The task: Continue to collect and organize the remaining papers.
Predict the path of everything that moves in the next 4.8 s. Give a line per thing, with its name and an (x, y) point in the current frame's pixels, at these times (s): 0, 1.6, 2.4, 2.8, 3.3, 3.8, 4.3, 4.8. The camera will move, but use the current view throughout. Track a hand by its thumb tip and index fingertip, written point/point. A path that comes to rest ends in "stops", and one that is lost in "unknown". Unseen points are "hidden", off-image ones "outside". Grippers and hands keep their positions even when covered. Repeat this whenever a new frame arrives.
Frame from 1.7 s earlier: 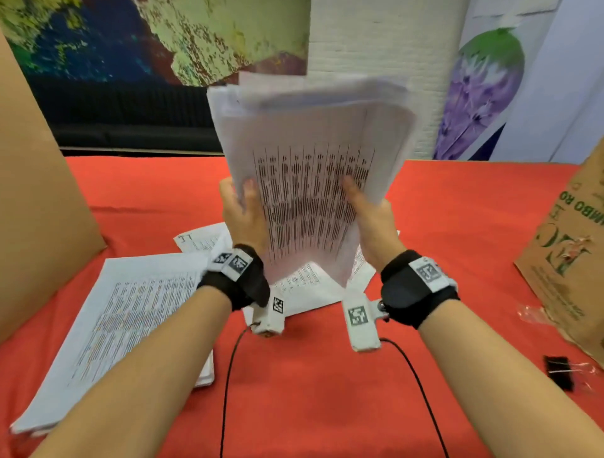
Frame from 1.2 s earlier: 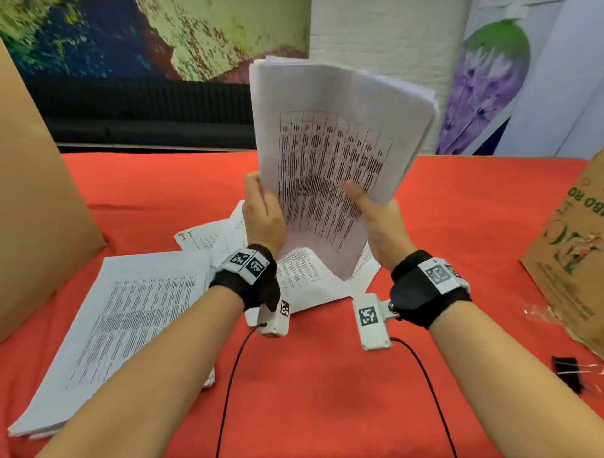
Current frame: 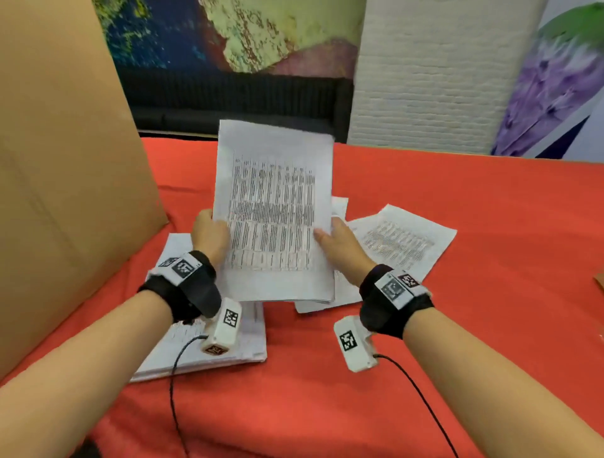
stack of printed papers: (274, 212) (204, 284) stops
bunch of printed sheets: (382, 247) (345, 221) (375, 241) (391, 283) (384, 295) (399, 200) (396, 199) (384, 223)
left hand: (220, 225)/(229, 223) (272, 217)/(245, 208) (321, 226)/(326, 224) (341, 267)/(344, 254) (334, 284)/(324, 279) (332, 214)/(323, 191) (343, 153)/(340, 132) (332, 182)/(331, 178)
right hand: (317, 225)/(319, 223) (432, 239)/(431, 240) (440, 264)/(426, 253) (431, 260)/(425, 277) (417, 293)/(424, 288) (419, 243)/(413, 220) (427, 153)/(425, 146) (404, 211)/(404, 200)

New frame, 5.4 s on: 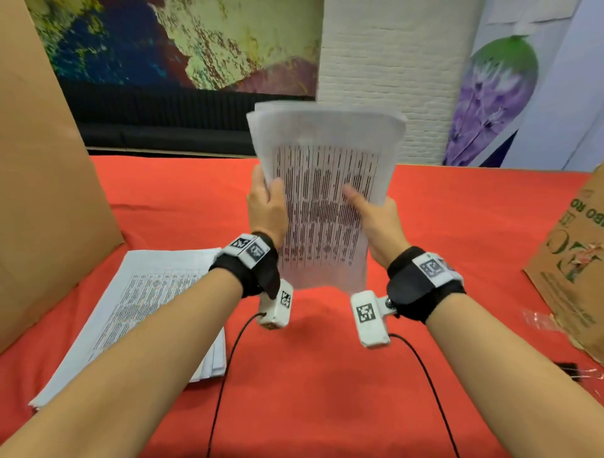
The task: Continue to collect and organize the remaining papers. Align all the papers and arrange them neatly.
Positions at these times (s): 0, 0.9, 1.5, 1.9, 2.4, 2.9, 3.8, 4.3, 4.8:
bunch of printed sheets: (323, 198) (325, 240) (303, 236) (225, 233) (160, 309) (281, 166) (353, 256) (337, 238) (335, 279)
left hand: (276, 180)/(278, 163) (271, 218)/(272, 210) (241, 205)/(244, 201) (179, 240)/(181, 238) (107, 322)/(104, 329) (210, 199)/(215, 183) (284, 285)/(293, 279) (244, 237)/(247, 217) (238, 265)/(247, 243)
right hand: (345, 189)/(347, 180) (372, 201)/(396, 181) (325, 264)/(321, 248) (257, 248)/(261, 239) (193, 322)/(200, 314) (315, 198)/(310, 184) (387, 261)/(388, 254) (406, 255)/(398, 236) (407, 268)/(394, 253)

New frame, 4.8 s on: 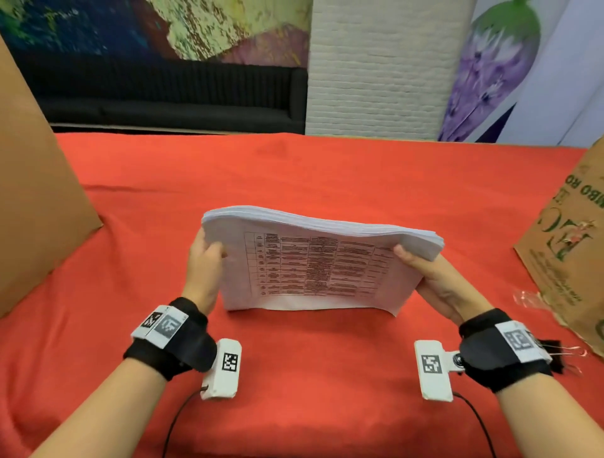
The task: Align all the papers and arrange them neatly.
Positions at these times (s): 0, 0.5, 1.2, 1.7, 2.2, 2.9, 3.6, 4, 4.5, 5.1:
bunch of printed sheets: (319, 263) (320, 267) (319, 251) (310, 260) (309, 259) (313, 260) (315, 241) (315, 261) (320, 269) (319, 283)
left hand: (217, 250)/(226, 226) (216, 244)/(209, 213) (230, 245)/(231, 241) (231, 250)/(241, 239) (229, 249)/(238, 240) (230, 248)/(240, 237) (222, 226)/(227, 225) (230, 242)/(231, 240) (244, 261)/(252, 261) (271, 273)/(275, 270)
right hand: (394, 250)/(382, 235) (402, 250)/(389, 235) (384, 235)/(380, 224) (386, 238)/(389, 194) (411, 238)/(393, 208) (426, 235)/(422, 220) (382, 230)/(378, 215) (377, 268)/(372, 248) (386, 259)/(382, 257) (373, 294)/(371, 292)

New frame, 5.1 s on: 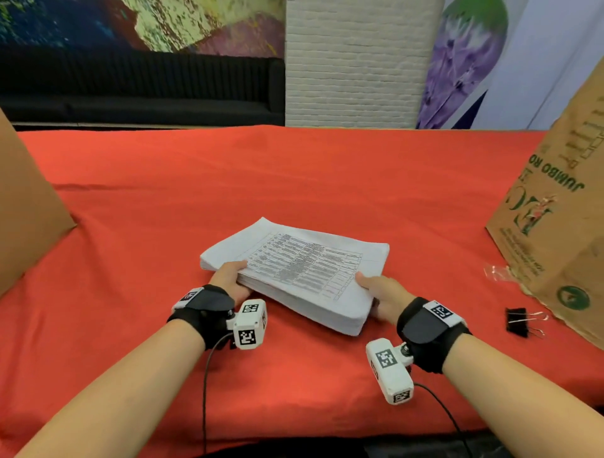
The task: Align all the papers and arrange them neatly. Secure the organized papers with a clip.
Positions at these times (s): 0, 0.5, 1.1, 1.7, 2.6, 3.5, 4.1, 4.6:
bunch of printed sheets: (302, 269) (311, 292) (324, 329) (309, 330) stops
black binder clip: (517, 321) (517, 321) (332, 217) (280, 247) (266, 265) (268, 265) (276, 260) (289, 256)
left hand: (254, 262)/(258, 260) (258, 269)/(258, 261) (269, 286)/(279, 279) (257, 267)/(248, 231) (274, 270)/(267, 274) (273, 271)/(269, 271) (265, 256)/(259, 237) (267, 263)/(274, 263)
right hand: (354, 277)/(352, 275) (504, 293)/(514, 295) (350, 216)/(351, 214) (301, 249)/(301, 249) (280, 238)/(287, 263) (293, 241)/(291, 260) (309, 247)/(298, 262) (318, 247)/(306, 258)

